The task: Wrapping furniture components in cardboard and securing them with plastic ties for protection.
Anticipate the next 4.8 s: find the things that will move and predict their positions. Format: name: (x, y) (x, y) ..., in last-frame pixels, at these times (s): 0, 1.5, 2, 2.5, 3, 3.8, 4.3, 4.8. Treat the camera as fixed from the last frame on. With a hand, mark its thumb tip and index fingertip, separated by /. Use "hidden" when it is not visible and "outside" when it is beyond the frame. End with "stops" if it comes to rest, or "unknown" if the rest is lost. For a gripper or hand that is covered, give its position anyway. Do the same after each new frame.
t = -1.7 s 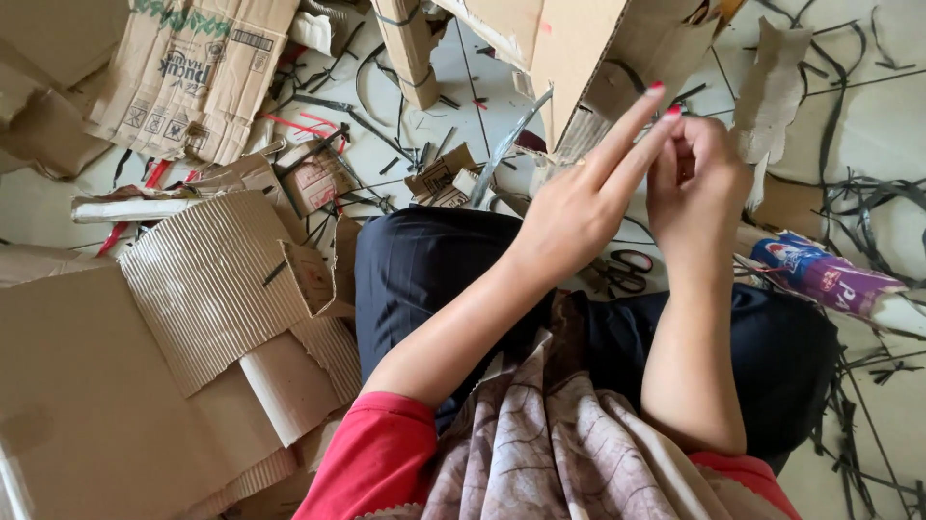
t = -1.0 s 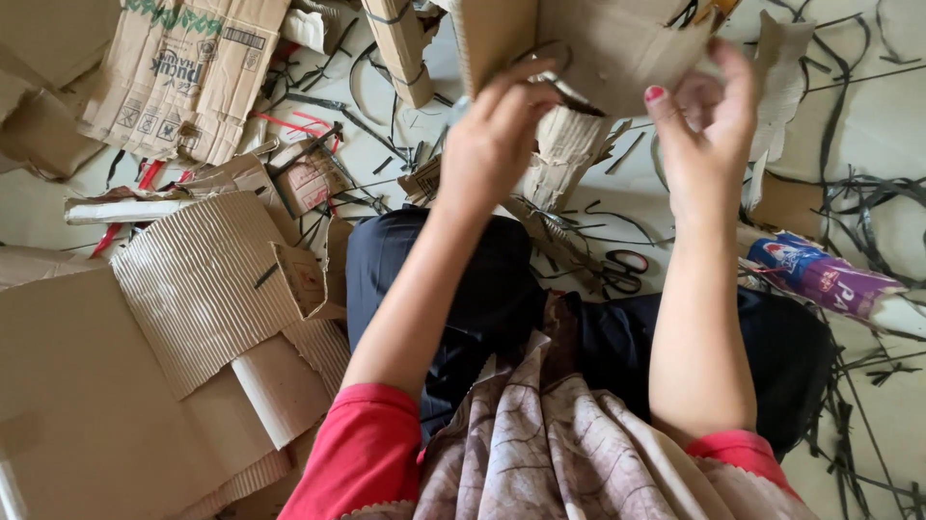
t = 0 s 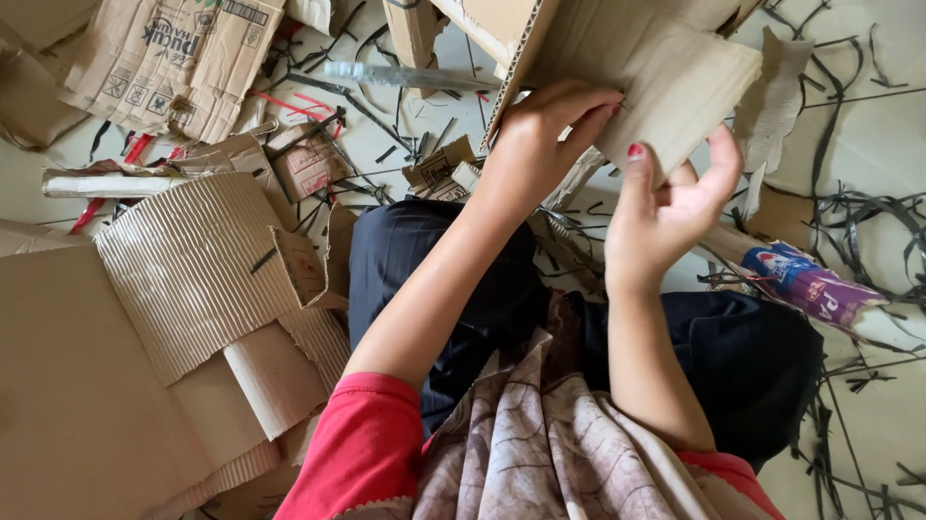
cardboard-wrapped furniture piece: (593, 61) (580, 46) (577, 50) (590, 56) (616, 51) (627, 40) (631, 38) (639, 31)
dark plastic tie: (420, 77) (427, 82) (441, 126) (538, 81) (530, 110) (614, 144) (633, 130) (631, 137)
left hand: (607, 117)/(610, 97) (596, 57)/(582, 62) (617, 115)/(606, 107) (483, 162)/(485, 111) (585, 173)/(581, 167) (635, 145)/(661, 125) (694, 106)/(654, 116) (675, 97)/(663, 108)
right hand: (641, 158)/(713, 128) (626, 120)/(635, 100) (636, 129)/(641, 124) (684, 136)/(683, 125) (703, 161)/(706, 161) (670, 199)/(676, 192) (693, 167)/(699, 155) (629, 182)/(630, 175)

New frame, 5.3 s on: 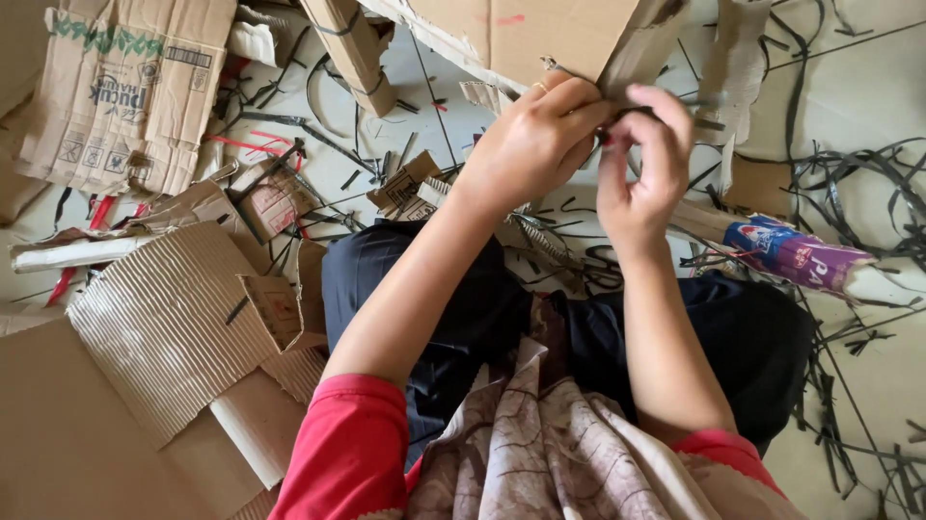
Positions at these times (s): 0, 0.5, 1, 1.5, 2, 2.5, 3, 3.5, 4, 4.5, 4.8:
cardboard-wrapped furniture piece: (567, 35) (551, 46) stops
dark plastic tie: (605, 127) (609, 134) (595, 140) (593, 130) (564, 119) (587, 98) (625, 119) (573, 121) (584, 109) (568, 124) (568, 102)
left hand: (590, 129)/(608, 107) (600, 135)/(602, 115) (584, 140)/(583, 137) (571, 151)/(571, 150) (527, 117)/(523, 122) (557, 109)/(536, 121) (615, 112)/(618, 111) (543, 125)/(531, 127) (563, 119)/(556, 108) (535, 121)/(532, 115) (533, 109)/(532, 108)
right hand: (613, 138)/(613, 130) (624, 143)/(626, 125) (590, 144)/(615, 129) (595, 124)/(599, 111) (624, 144)/(620, 141) (644, 85)/(640, 88) (641, 142)/(637, 146) (641, 141)/(636, 147) (666, 125)/(658, 130) (589, 153)/(598, 165) (599, 100)/(600, 111)

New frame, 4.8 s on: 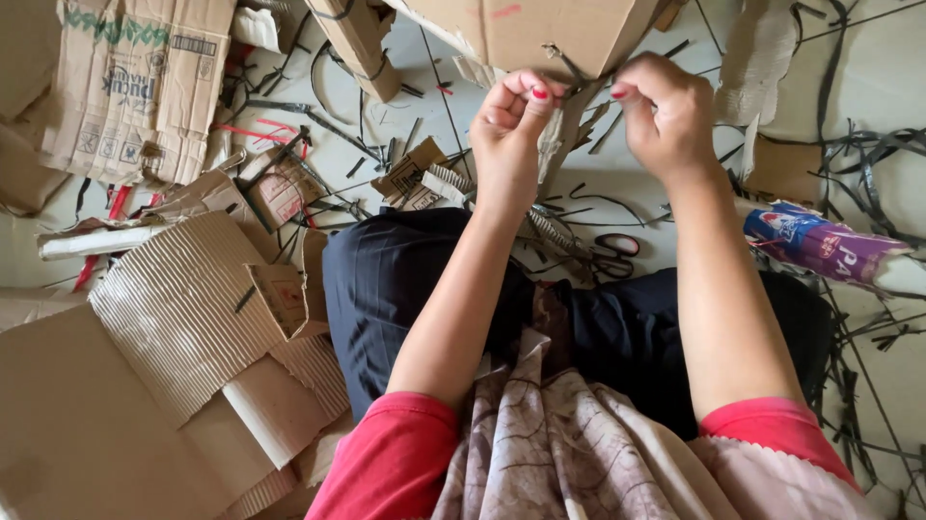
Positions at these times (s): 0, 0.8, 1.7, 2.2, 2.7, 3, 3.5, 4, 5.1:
dark plastic tie: (583, 84) (577, 91) (617, 115) (624, 114) (630, 115) (632, 122) (617, 120) (604, 102) (580, 113)
left hand: (547, 92)/(546, 91) (608, 128)/(620, 124) (591, 113)/(598, 103) (598, 129)/(612, 113) (606, 121)/(608, 112) (607, 121)/(610, 109) (603, 118)/(582, 92) (593, 138)/(581, 78) (582, 136)/(543, 116)
right hand: (616, 81)/(616, 92) (595, 121)/(599, 106) (628, 154)/(635, 130) (609, 92)/(607, 78) (605, 129)/(671, 83) (609, 119)/(627, 102) (614, 121)/(609, 126) (604, 107)/(663, 87) (597, 128)/(581, 119)

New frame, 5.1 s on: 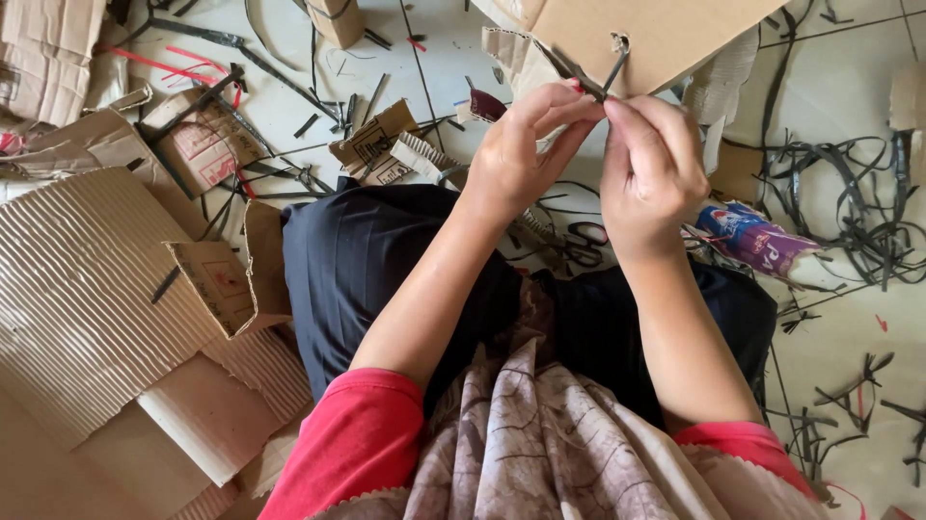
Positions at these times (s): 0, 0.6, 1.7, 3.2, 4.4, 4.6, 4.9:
dark plastic tie: (600, 90) (609, 115) (586, 79) (591, 96) (585, 103) (593, 101) (593, 101)
long dark plastic strip: hidden hidden hidden hidden hidden (537, 200) (593, 164)
left hand: (590, 115)/(561, 88) (583, 133)/(555, 79) (547, 97)/(508, 89) (510, 86)/(513, 55) (562, 121)/(514, 76) (548, 140)/(524, 84) (513, 154)/(507, 120)
right hand: (616, 109)/(610, 97) (614, 136)/(606, 116) (628, 125)/(659, 150) (623, 162)/(632, 137) (560, 118)/(581, 86) (542, 217)/(555, 199) (627, 163)/(615, 173)

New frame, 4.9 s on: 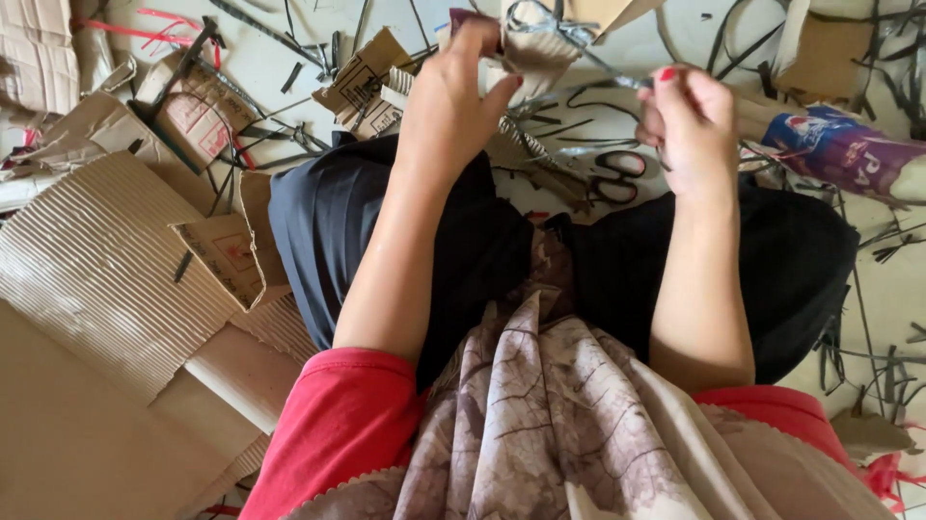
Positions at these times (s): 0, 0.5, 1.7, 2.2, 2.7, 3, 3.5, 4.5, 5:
long dark plastic strip: (615, 81) (614, 125) (364, 13) outside (487, 90) (540, 122) (541, 137) (307, 29) (308, 35)
scissors with black and red handles: (596, 176) (596, 176) (609, 169) (583, 251) (565, 185) (581, 190) (598, 202) (552, 189) (532, 191)
left hand: (509, 84)/(495, 41) (561, 124)/(576, 113) (296, 44)/(313, 25) (375, 71)/(396, 62) (439, 103)/(441, 144) (497, 149)/(446, 172) (503, 140)/(478, 166) outside outside
right hand: (659, 73)/(643, 89) (673, 147)/(660, 135) (610, 191)/(630, 169) (586, 261)/(575, 279) (654, 231)/(539, 258) (672, 263)/(539, 265) (679, 296)/(553, 267) (576, 243)/(576, 242) (554, 225)/(555, 256)

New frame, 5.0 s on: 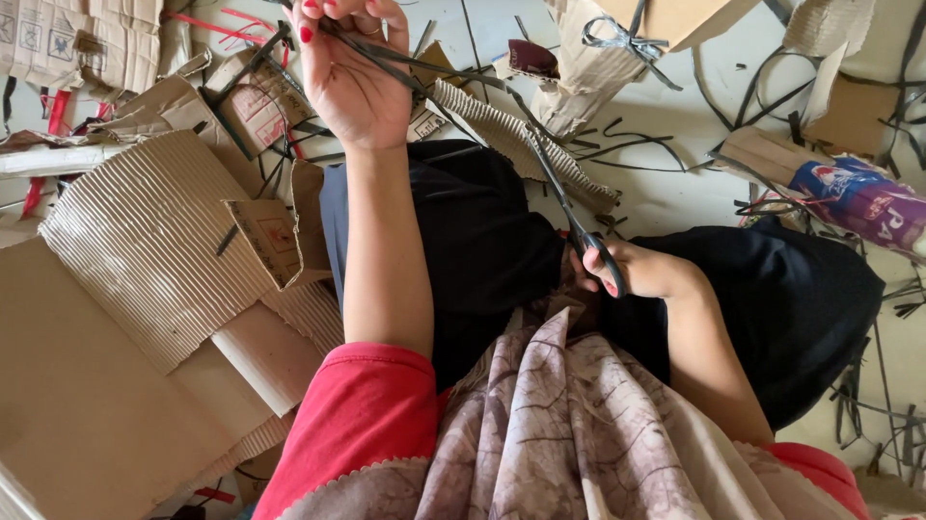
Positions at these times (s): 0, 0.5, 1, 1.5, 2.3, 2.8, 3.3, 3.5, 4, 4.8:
long dark plastic strip: (383, 58) (350, 93) (428, 147) (535, 101) (631, 118) (655, 181) (673, 170) (671, 180) (666, 185) (682, 138)
scissors with black and red handles: (570, 214) (570, 211) (592, 215) (572, 189) (671, 178) (737, 170) (795, 188) (803, 196) (810, 206) (864, 139)
left hand: (306, 20)/(306, 18) (224, 45)/(202, 46) (378, 52)/(367, 72) (507, 87)/(490, 126) (573, 128)/(571, 163) (647, 183)/(623, 218) (652, 177)/(643, 212) (649, 181)/(636, 213) (644, 187)/(633, 215) (581, 165)/(574, 190)
right hand: (587, 251)/(585, 281) (589, 256)/(599, 276) (611, 261)/(598, 277) (592, 274)/(561, 257) (622, 248)/(631, 241) (642, 179)/(649, 167) (684, 171)/(710, 168) (697, 177)/(705, 186) (704, 183)/(723, 195) (798, 121)/(813, 121)

